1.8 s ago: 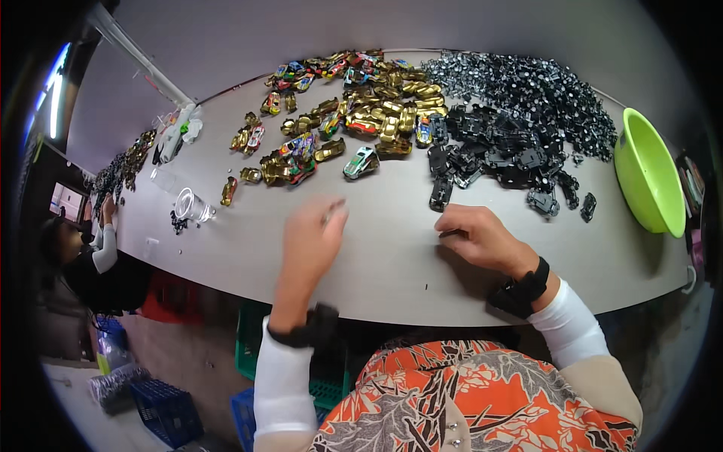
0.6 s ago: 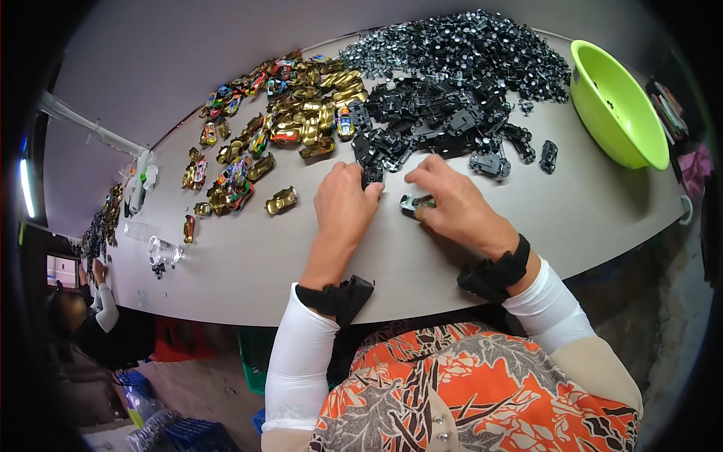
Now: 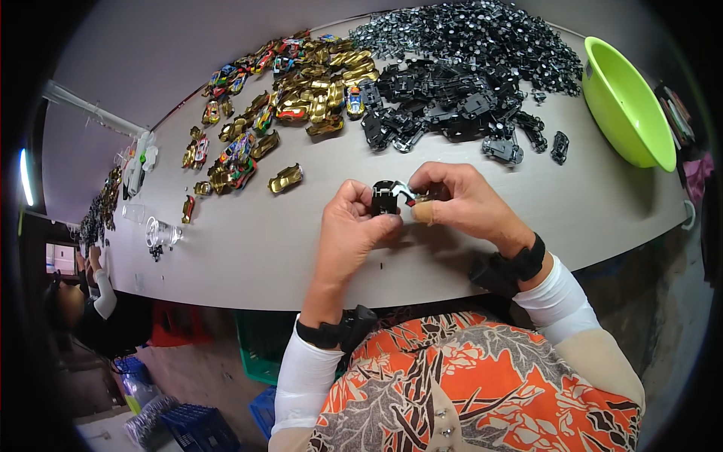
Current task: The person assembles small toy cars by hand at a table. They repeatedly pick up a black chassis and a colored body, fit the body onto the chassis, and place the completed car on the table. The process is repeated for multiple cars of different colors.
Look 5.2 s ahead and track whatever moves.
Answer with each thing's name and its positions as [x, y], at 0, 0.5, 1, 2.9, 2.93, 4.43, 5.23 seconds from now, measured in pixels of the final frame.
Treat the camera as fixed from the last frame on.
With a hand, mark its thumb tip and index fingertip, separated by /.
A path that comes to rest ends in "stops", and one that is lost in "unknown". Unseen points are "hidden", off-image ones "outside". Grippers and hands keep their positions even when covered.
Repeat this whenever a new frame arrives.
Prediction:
white and green toy car body: [411, 195] [400, 228] [418, 218] [412, 260] [412, 261] [388, 262] [394, 276]
black toy car chassis: [385, 198] [393, 225] [379, 231] [405, 262] [405, 263] [384, 266] [390, 282]
left hand: [398, 218]/[379, 201] [394, 238]/[390, 226] [380, 241]/[369, 201] [400, 276]/[405, 242] [401, 277]/[407, 243] [383, 267]/[370, 249] [405, 283]/[406, 273]
right hand: [419, 212]/[412, 195] [409, 240]/[404, 225] [419, 233]/[415, 189] [416, 273]/[411, 253] [417, 273]/[412, 254] [428, 268]/[420, 260] [418, 275]/[417, 271]

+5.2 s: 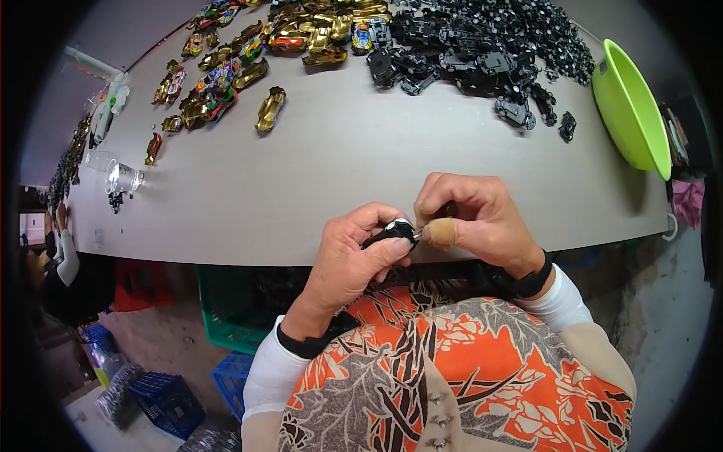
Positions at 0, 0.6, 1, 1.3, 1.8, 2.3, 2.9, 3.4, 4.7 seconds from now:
white and green toy car body: [395, 229] [365, 261] hidden hidden hidden hidden hidden hidden hidden
black toy car chassis: [391, 236] [362, 269] hidden hidden hidden hidden hidden hidden hidden
gold toy car body with silver-blue top: [270, 110] [270, 110] [270, 110] [270, 110] [270, 110] [275, 110] [269, 175] [376, 186] [392, 133]
black toy car chassis: hidden hidden hidden hidden [364, 166] [251, 213] [261, 192] [349, 161] [356, 149]
small dark metal-tipped tool: [435, 219] [396, 252] hidden hidden hidden hidden hidden hidden hidden
left hand: [406, 239]/[407, 228] [368, 273]/[368, 259] [246, 309]/[233, 291] [259, 199]/[255, 179] [363, 169]/[360, 142] [252, 213]/[247, 195] [268, 187]/[262, 173] [358, 163]/[350, 137] [355, 154]/[343, 107]
right hand: [428, 229]/[427, 224] [393, 250]/[389, 239] [402, 83]/[394, 70] [398, 64]/[392, 58] [374, 132]/[372, 124] [292, 91]/[282, 73] [313, 177]/[299, 155] [387, 188]/[383, 175] [396, 152]/[395, 114]

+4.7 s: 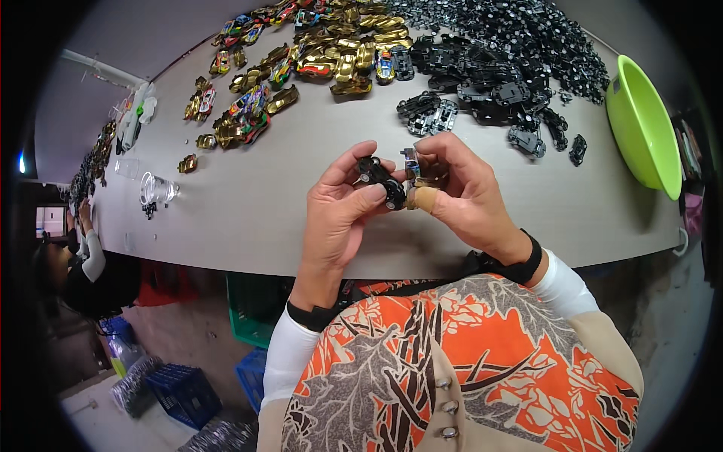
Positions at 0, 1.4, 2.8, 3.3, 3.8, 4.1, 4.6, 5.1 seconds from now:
gold toy car body with silver-blue top: [411, 177] [436, 278] [383, 203] [375, 194] [372, 191] [386, 207] [389, 213] [323, 264]
black toy car chassis: [381, 183] [415, 254] [386, 210] [378, 201] [373, 198] [386, 214] [388, 221] [321, 271]
small dark metal-tipped tool: hidden hidden [417, 197] [426, 178] [424, 190] [421, 190] [420, 205] [401, 207]
left hand: [380, 189]/[370, 144] [411, 261]/[411, 220] [405, 222]/[403, 211] [380, 206]/[392, 191] [374, 186]/[375, 180] [391, 214]/[396, 203] [400, 224]/[402, 215] [333, 273]/[335, 257]
right hand: [415, 190]/[415, 156] [433, 268]/[426, 239] [412, 207]/[407, 204] [422, 187]/[416, 183] [420, 200]/[413, 191] [424, 197]/[417, 192] [416, 216]/[414, 213] [396, 217]/[383, 207]

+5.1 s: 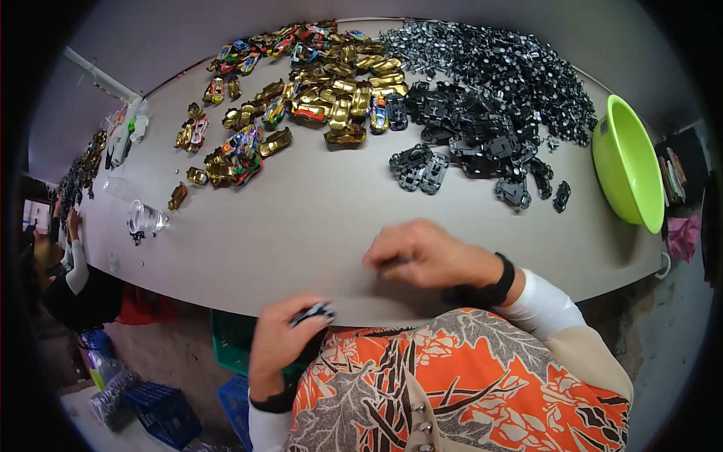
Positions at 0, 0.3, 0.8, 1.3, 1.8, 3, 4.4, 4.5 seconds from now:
gold toy car body with blue-green top: [345, 136] [345, 136] [358, 155] [353, 160] [353, 160] [347, 188] [380, 226] [380, 225]
black toy car chassis: hidden hidden [407, 157] [334, 225] [330, 233] [345, 254] [358, 232] [357, 231]
small dark metal-tipped tool: [390, 263] [429, 183] [418, 189] [407, 194] [396, 200] hidden hidden hidden
left hand: [322, 320]/[324, 304] [250, 331]/[244, 316] [346, 167]/[346, 146] [323, 223]/[317, 198] [327, 229]/[323, 204] [332, 233]/[337, 215] [364, 235]/[355, 201] [362, 235]/[355, 202]
right hand: [384, 272]/[372, 263] [424, 187]/[414, 178] [427, 163]/[416, 141] [376, 177]/[371, 154] [394, 202]/[383, 197] [349, 194]/[342, 175] [389, 242]/[380, 215] [389, 241]/[379, 214]

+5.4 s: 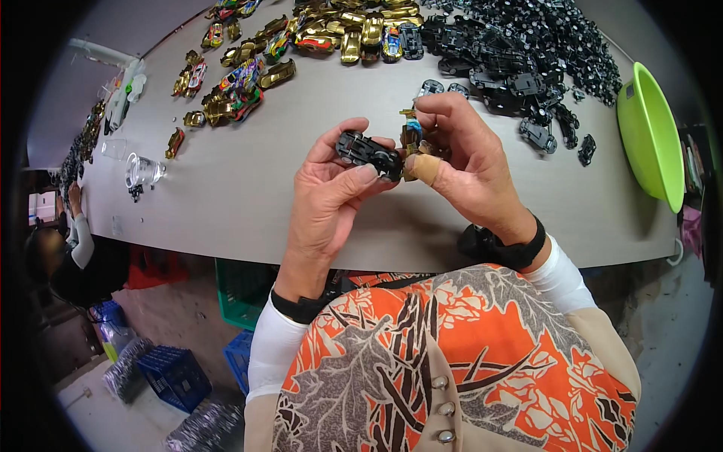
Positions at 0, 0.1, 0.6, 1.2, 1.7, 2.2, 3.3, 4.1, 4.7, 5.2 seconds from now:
gold toy car body with blue-green top: [412, 139] [412, 140] [408, 145] [388, 170] [390, 173] [399, 185] [415, 189] [389, 198] [394, 203] [380, 192]
black toy car chassis: [369, 155] [369, 157] [373, 163] [380, 172] [384, 174] [393, 190] [403, 200] [386, 203] [390, 207] [378, 196]
small dark metal-tipped tool: hidden hidden hidden hidden hidden hidden hidden [423, 209] [429, 195] [436, 170]
left hand: [373, 169]/[361, 121] [372, 170]/[362, 121] [378, 178]/[368, 126] [388, 189]/[386, 142] [388, 185]/[387, 142] [397, 200]/[393, 157] [406, 218]/[407, 174] [402, 209]/[404, 190] [412, 212]/[410, 199] [382, 205]/[391, 173]
right hand: [410, 159]/[413, 113] [413, 160]/[416, 110] [410, 169]/[413, 124] [401, 192]/[387, 158] [397, 192]/[392, 165] [415, 187]/[411, 181] [413, 204]/[412, 178] [433, 209]/[430, 205] [423, 208]/[421, 204] [436, 175]/[430, 168]

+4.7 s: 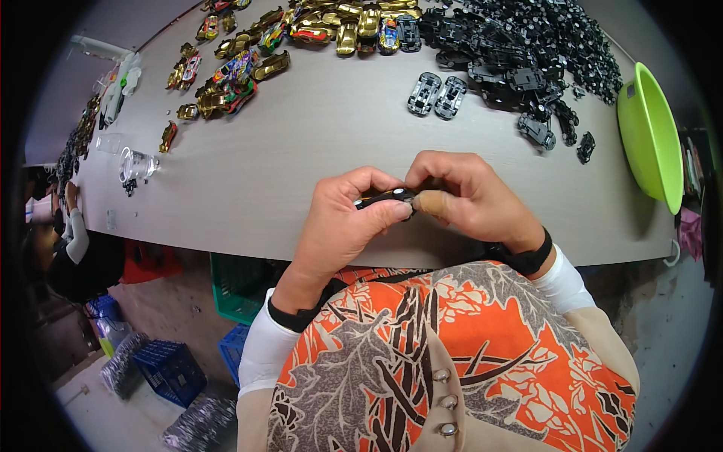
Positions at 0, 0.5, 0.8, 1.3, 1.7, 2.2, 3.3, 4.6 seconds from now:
gold toy car body with blue-green top: [389, 197] [375, 185] [373, 179] [396, 198] [392, 209] [357, 239] hidden hidden
black toy car chassis: [385, 201] [372, 190] [371, 180] [389, 204] [388, 214] [353, 245] hidden hidden
black toy car chassis: [424, 94] [424, 94] [424, 94] [424, 94] [424, 94] [424, 94] [369, 113] [363, 164]
small dark metal-tipped tool: [425, 190] [432, 165] [418, 192] [428, 191] [428, 201] [385, 225] hidden hidden
left hand: [407, 207]/[405, 193] [377, 199]/[387, 166] [377, 177]/[370, 158] [401, 215]/[407, 195] [407, 227]/[412, 215] [362, 255]/[367, 237] [367, 137]/[360, 110] [394, 173]/[387, 138]
right hand: [419, 202]/[417, 199] [432, 170]/[427, 162] [417, 201]/[409, 196] [427, 200]/[423, 193] [423, 213]/[419, 207] [388, 229]/[376, 218] [382, 11]/[371, 1] [417, 174]/[418, 161]

